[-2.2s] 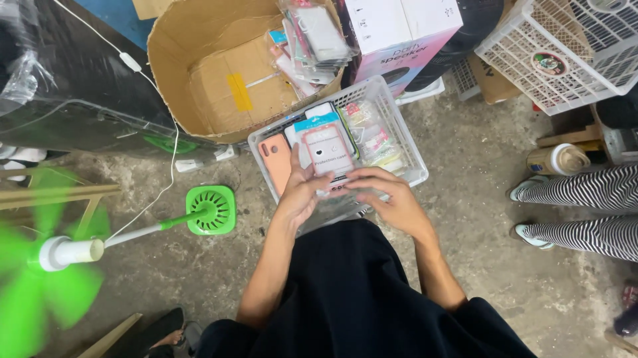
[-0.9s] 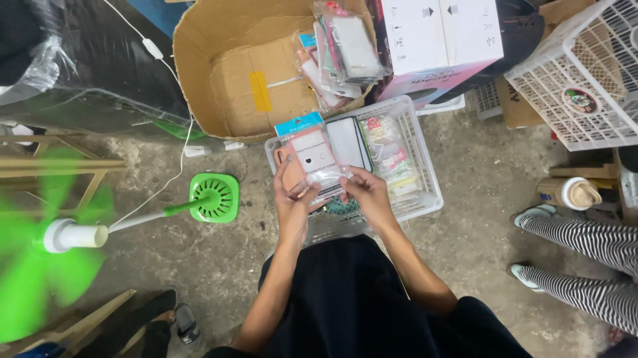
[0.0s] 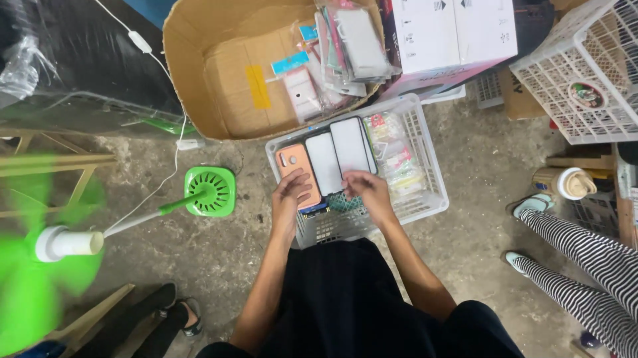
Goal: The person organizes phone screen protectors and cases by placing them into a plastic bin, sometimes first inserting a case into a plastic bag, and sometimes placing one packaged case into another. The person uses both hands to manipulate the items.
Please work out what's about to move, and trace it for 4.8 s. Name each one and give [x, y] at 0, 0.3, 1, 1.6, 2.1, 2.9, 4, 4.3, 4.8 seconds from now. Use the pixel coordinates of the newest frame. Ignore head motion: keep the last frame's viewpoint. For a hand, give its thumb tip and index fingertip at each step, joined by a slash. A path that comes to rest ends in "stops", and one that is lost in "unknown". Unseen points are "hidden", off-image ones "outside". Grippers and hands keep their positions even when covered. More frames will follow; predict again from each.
black rugged phone case with white insert: hidden hidden [314, 207] [325, 225] [371, 204] [385, 166] [407, 195] [404, 204] [404, 229]
clear plastic bag with pink header: hidden hidden hidden hidden hidden [380, 131] [382, 130] [358, 126] [312, 136]
left hand: [301, 185]/[301, 170] [304, 203]/[309, 193] [295, 213]/[301, 206] [324, 240]/[324, 213] [353, 206]/[349, 193] [336, 209]/[339, 196] [379, 184]/[385, 172] [375, 178]/[383, 171] [352, 200]/[339, 161]
right hand: [351, 178]/[346, 175] [341, 212]/[338, 205] [312, 211]/[318, 207] [335, 216]/[335, 219] [375, 205]/[375, 193] [390, 161]/[400, 157] [418, 193]/[414, 182] [417, 203]/[415, 185] [418, 230]/[425, 201]

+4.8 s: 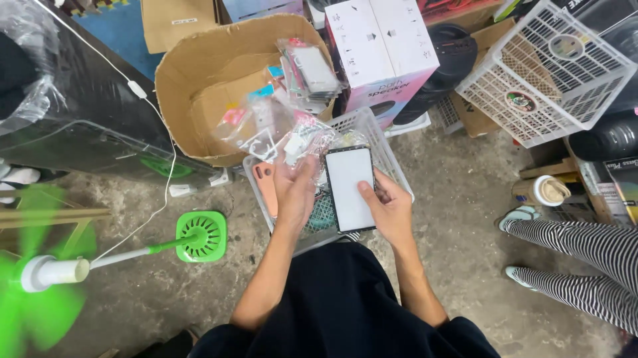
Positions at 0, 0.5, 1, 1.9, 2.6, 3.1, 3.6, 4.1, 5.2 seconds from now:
black rugged phone case with white insert: [351, 189] [358, 189] [349, 198] [344, 205] [330, 195] [326, 186] [305, 189] [303, 162] [292, 154]
clear plastic bag with pink header: [274, 134] [291, 145] [275, 140] [282, 131] [291, 132] [291, 114] [260, 137] [294, 150] [288, 146]
left hand: [299, 157]/[289, 134] [304, 153]/[315, 140] [299, 148]/[310, 132] [331, 167]/[326, 146] [308, 160]/[331, 146] [316, 170]/[337, 158] [292, 164]/[300, 138] [325, 181]/[335, 158] [295, 165]/[291, 151]
right hand: [361, 185]/[365, 164] [368, 185]/[386, 162] [359, 191]/[372, 170] [351, 196]/[361, 178] [357, 201]/[364, 177] [348, 216]/[359, 186] [333, 218]/[353, 184] [336, 197]/[352, 173] [327, 158]/[328, 150]

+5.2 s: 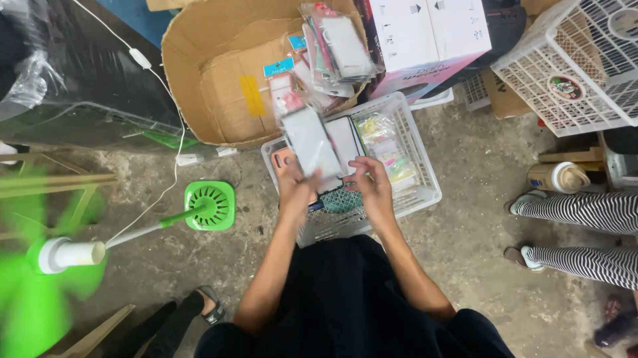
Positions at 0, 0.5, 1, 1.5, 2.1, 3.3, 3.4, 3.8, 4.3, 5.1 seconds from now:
black rugged phone case with white insert: [311, 145] [278, 85] stops
clear plastic bag with pink header: [307, 137] [274, 81] stops
black printed phone case with white insert: hidden hidden [317, 199] [315, 210] [353, 214] [463, 176] [465, 175] [442, 180] [419, 239] [399, 214]
clear plastic bag with white lettering: hidden hidden hidden hidden hidden [393, 138] [396, 137] [416, 137] [424, 139] [359, 110]
left hand: [321, 173]/[316, 156] [293, 143]/[282, 129] [295, 200]/[298, 189] [295, 209]/[299, 200] [341, 191]/[355, 200] [392, 169]/[386, 163] [392, 167]/[388, 162] [408, 174]/[414, 170] [385, 174]/[406, 170] [371, 178]/[372, 161]
right hand: [358, 169]/[359, 158] [334, 206]/[332, 196] [309, 202]/[323, 191] [325, 200]/[325, 205] [357, 238]/[353, 184] [469, 191]/[478, 179] [469, 190]/[475, 179] [453, 185]/[456, 181] [462, 220]/[443, 219] [422, 221]/[416, 200]

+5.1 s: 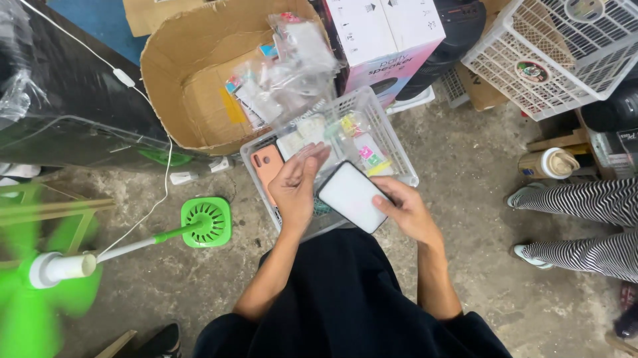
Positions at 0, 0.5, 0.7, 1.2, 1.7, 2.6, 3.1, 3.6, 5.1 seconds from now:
black printed phone case with white insert: [354, 197] [349, 180] [341, 184] [337, 183] [322, 187] [313, 152] [296, 158] [273, 115] [257, 96]
clear plastic bag with white lettering: [297, 99] [253, 117] [238, 105] [286, 98] [271, 112] [308, 143] [292, 151] [270, 110] [256, 93]
left hand: [316, 160]/[317, 145] [294, 162]/[292, 150] [291, 159]/[294, 145] [326, 167]/[315, 141] [292, 157]/[310, 128] [319, 189]/[323, 169] [301, 177]/[293, 163] [262, 144]/[253, 138] [271, 206]/[274, 200]
right hand: [374, 200]/[369, 182] [361, 190]/[366, 164] [347, 199]/[358, 170] [350, 194]/[372, 171] [333, 230]/[349, 175] [337, 194]/[341, 184] [315, 177]/[331, 153] [283, 122]/[282, 110] [297, 205]/[294, 196]

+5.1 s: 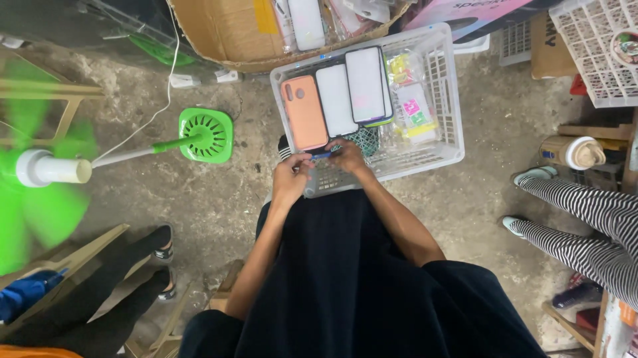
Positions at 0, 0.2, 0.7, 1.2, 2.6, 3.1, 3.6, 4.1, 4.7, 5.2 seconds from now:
blue-edged phone case: [321, 155] [326, 151] [365, 158] [463, 141] [465, 160] [407, 169] [403, 174] [394, 176] [412, 183] [414, 186]
clear plastic bag with yellow header: hidden hidden [415, 101] [415, 101] [446, 123] [369, 158] [347, 126] [356, 114] [406, 122] [416, 139]
left hand: [306, 162]/[311, 155] [307, 164]/[311, 158] [360, 168]/[355, 149] [408, 137]/[410, 137] [435, 156]/[437, 143] [379, 147]/[388, 141] [344, 115]/[350, 114] [381, 120]/[354, 93] [417, 159]/[417, 106] [416, 156]/[444, 112]
right hand: [327, 160]/[326, 149] [333, 154]/[334, 145] [381, 151]/[382, 144] [459, 158]/[460, 150] [482, 171]/[476, 160] [428, 180]/[423, 164] [423, 181]/[422, 166] [409, 185]/[409, 165] [427, 185]/[433, 163] [418, 181]/[416, 168]

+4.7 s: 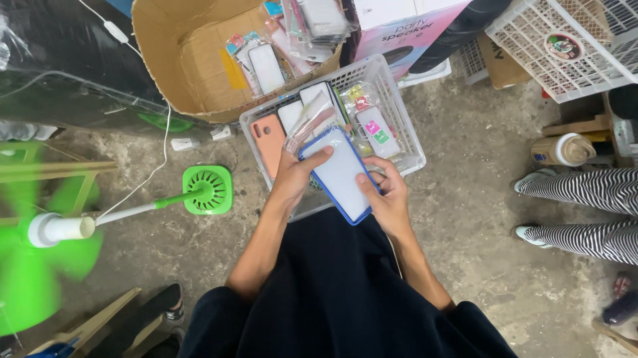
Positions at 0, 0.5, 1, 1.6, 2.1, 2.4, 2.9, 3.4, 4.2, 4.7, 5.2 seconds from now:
blue-edged phone case: [340, 176] [338, 177] [340, 178] [324, 167] [324, 143] [320, 155] [313, 138] [274, 92] [262, 71] stops
clear plastic bag with yellow header: [314, 124] [310, 132] [292, 134] [277, 113] [316, 128] [316, 147] [309, 129] [269, 84] [257, 66] stops
dark-rimmed case with pink-marked white insert: [319, 105] [319, 105] [319, 105] [319, 105] [319, 105] [319, 105] [319, 105] [319, 105] [319, 105] [319, 105] [319, 122]
left hand: [333, 153]/[322, 111] [309, 143]/[336, 109] [332, 178]/[350, 124] [299, 137]/[276, 88] [334, 168]/[355, 140] [325, 186]/[335, 141] [314, 162]/[313, 146] [278, 106]/[272, 96] [308, 153]/[310, 139] [323, 162]/[321, 151] [317, 146]/[306, 138]
right hand: [359, 177]/[363, 159] [356, 178]/[354, 168] [362, 173]/[386, 155] [349, 212]/[361, 169] [340, 199]/[366, 158] [342, 195]/[343, 186] [323, 162]/[329, 147] [317, 107]/[308, 107] [357, 138]/[354, 126] [370, 142]/[375, 126] [334, 144]/[342, 131]

